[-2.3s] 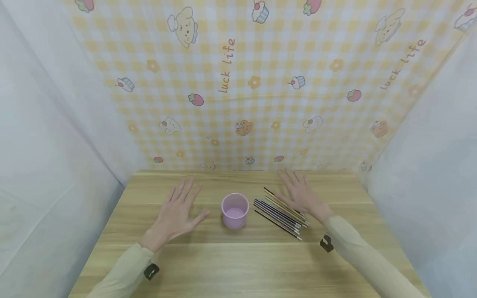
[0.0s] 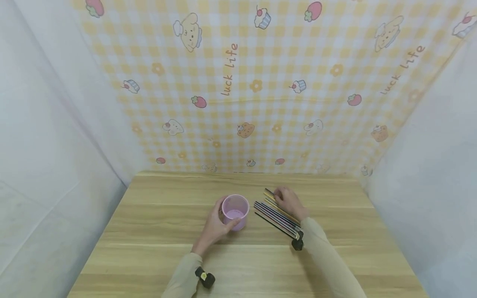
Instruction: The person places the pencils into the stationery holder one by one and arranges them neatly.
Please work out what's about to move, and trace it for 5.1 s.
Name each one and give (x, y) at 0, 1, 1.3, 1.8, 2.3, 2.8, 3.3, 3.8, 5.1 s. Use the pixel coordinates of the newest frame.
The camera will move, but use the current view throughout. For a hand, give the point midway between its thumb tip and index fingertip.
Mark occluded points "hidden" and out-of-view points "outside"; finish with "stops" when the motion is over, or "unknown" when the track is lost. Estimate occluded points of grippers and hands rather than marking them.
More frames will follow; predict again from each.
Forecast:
black pencil: (285, 204) (276, 188) (269, 188) (256, 181) (242, 179) (234, 193) (231, 200) (231, 203) (235, 199)
right hand: (272, 197) (268, 182) (262, 180) (252, 171) (241, 171) (231, 185) (228, 193) (227, 199) (253, 179)

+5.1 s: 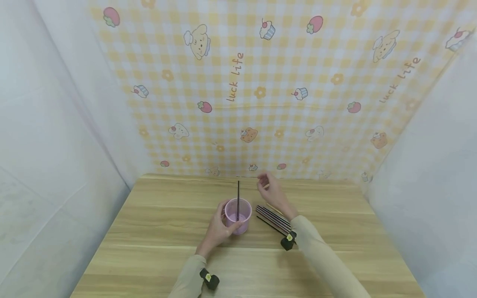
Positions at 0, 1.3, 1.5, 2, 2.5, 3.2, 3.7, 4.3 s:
yellow pencil: (287, 211) (287, 211) (287, 211) (286, 209) (286, 209) (284, 200) (280, 194) (266, 191)
right hand: (256, 182) (269, 191) (270, 195) (270, 202) (269, 201) (268, 187) (265, 179) (257, 174)

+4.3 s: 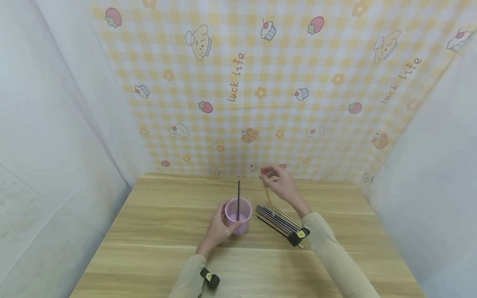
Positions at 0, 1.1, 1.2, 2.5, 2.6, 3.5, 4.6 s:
yellow pencil: (267, 191) (249, 187) (247, 188) (241, 202) stops
right hand: (258, 174) (249, 171) (247, 173) (240, 189) (241, 188) (262, 192) (272, 205)

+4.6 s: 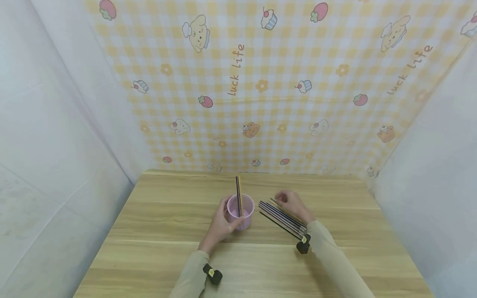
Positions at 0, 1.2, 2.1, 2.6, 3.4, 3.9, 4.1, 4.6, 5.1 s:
gray-green pencil: (291, 211) (289, 206) (282, 194) (276, 187) (255, 175) (248, 185) (247, 188) (245, 195) (243, 197)
right hand: (274, 201) (269, 193) (267, 177) (268, 169) (258, 156) (247, 167) (247, 172) (243, 181) (242, 183)

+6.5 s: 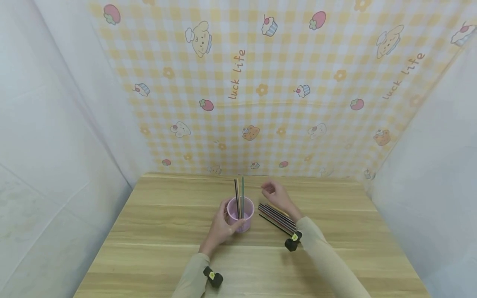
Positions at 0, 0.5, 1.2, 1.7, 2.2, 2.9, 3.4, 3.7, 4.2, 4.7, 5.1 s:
orange-yellow pencil: (288, 216) (288, 216) (288, 216) (289, 216) (289, 215) (285, 207) (276, 201) (267, 193) (252, 184) (247, 192) (243, 198)
right hand: (260, 191) (264, 198) (270, 205) (272, 207) (271, 206) (267, 195) (260, 185) (255, 174) (250, 165) (245, 175) (241, 183)

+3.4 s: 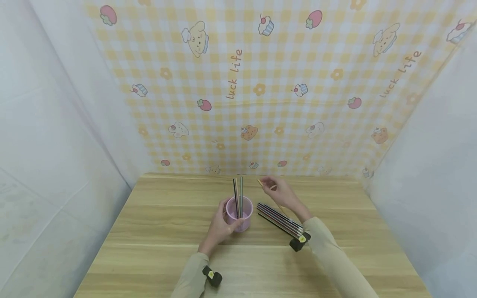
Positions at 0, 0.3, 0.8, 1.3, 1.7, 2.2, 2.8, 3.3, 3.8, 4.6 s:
orange-yellow pencil: (274, 200) (265, 192) (250, 184) (246, 191) (242, 197) stops
right hand: (259, 184) (254, 174) (248, 164) (243, 174) (239, 183) (246, 187) (259, 191) (266, 197) (270, 205) (272, 208)

